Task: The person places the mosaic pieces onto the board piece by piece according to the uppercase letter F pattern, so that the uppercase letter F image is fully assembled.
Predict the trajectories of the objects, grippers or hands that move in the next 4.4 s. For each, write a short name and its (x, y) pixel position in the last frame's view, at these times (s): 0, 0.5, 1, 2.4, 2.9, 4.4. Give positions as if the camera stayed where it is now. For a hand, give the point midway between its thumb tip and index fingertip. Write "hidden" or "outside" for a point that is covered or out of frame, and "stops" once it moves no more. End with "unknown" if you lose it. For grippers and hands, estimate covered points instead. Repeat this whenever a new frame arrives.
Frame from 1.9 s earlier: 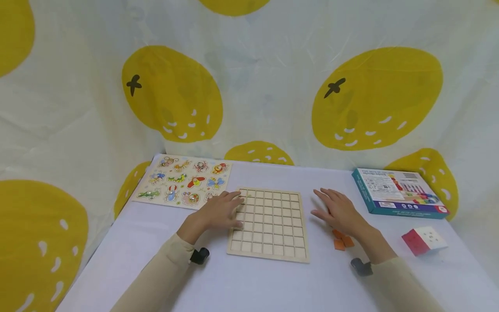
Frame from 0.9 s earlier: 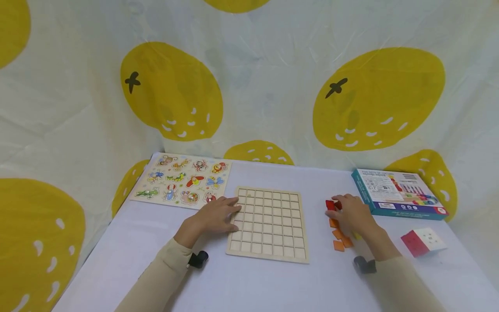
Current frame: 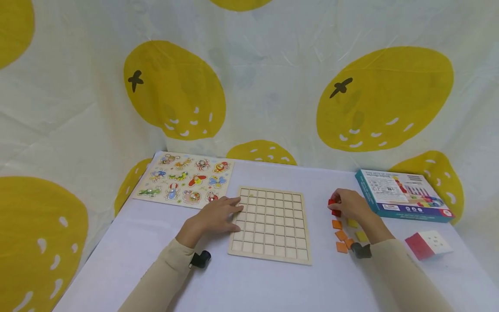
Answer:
red square mosaic tile: (332, 203) (333, 201) (331, 200) (271, 197) (264, 199) (261, 201)
right hand: (337, 208) (337, 206) (334, 206) (276, 198) (269, 200) (267, 202)

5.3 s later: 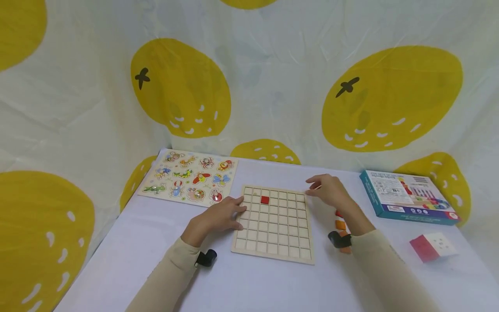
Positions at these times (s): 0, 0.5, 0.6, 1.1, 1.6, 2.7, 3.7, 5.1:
red square mosaic tile: (345, 205) (345, 204) (345, 204) (344, 204) (342, 201) (293, 192) (276, 201) (276, 201)
right hand: (311, 189) (353, 209) (353, 210) (352, 210) (349, 205) (297, 194) (283, 202) (284, 203)

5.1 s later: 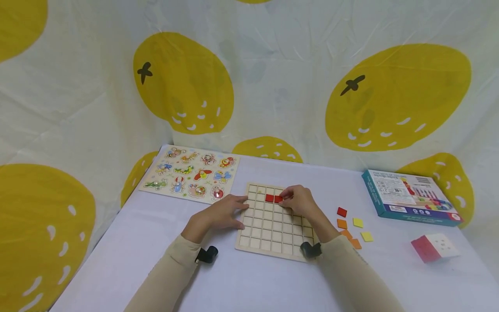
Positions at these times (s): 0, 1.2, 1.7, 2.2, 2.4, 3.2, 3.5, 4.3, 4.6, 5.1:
red square mosaic tile: (342, 211) (342, 211) (342, 210) (341, 209) (342, 209) (340, 208) (330, 201) (291, 199) (288, 200) (287, 200)
right hand: (285, 201) (337, 200) (347, 214) (347, 215) (347, 215) (343, 213) (332, 203) (297, 200) stops

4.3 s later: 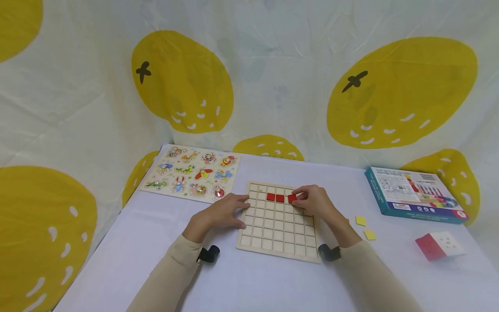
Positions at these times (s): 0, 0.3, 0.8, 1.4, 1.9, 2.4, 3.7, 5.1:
orange square mosaic tile: (347, 220) (347, 220) (347, 220) (347, 220) (347, 220) (347, 220) (343, 213) (279, 207)
right hand: (298, 199) (296, 199) (294, 200) (295, 200) (328, 205) (353, 219) (346, 217) (284, 209)

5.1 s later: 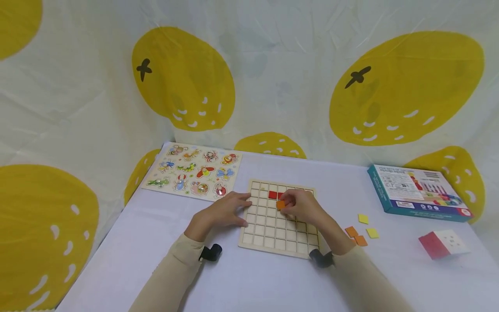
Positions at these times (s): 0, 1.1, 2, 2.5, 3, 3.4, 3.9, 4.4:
orange square mosaic tile: (352, 231) (352, 231) (352, 231) (352, 231) (350, 230) (347, 230) (346, 230) (338, 224)
right hand: (286, 207) (280, 205) (297, 214) (353, 229) (357, 235) (355, 234) (351, 233) (343, 225)

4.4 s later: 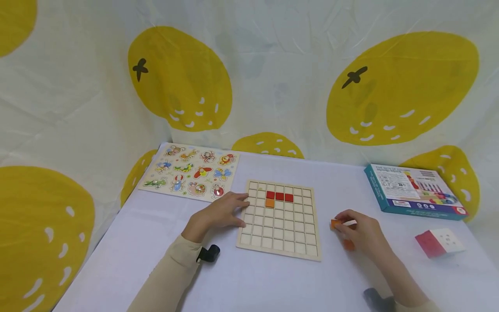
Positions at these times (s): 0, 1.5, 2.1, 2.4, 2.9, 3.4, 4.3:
orange square mosaic tile: (336, 224) (272, 212) stops
right hand: (341, 225) (277, 216) (275, 214) (274, 215) (274, 215) (274, 215) (348, 234)

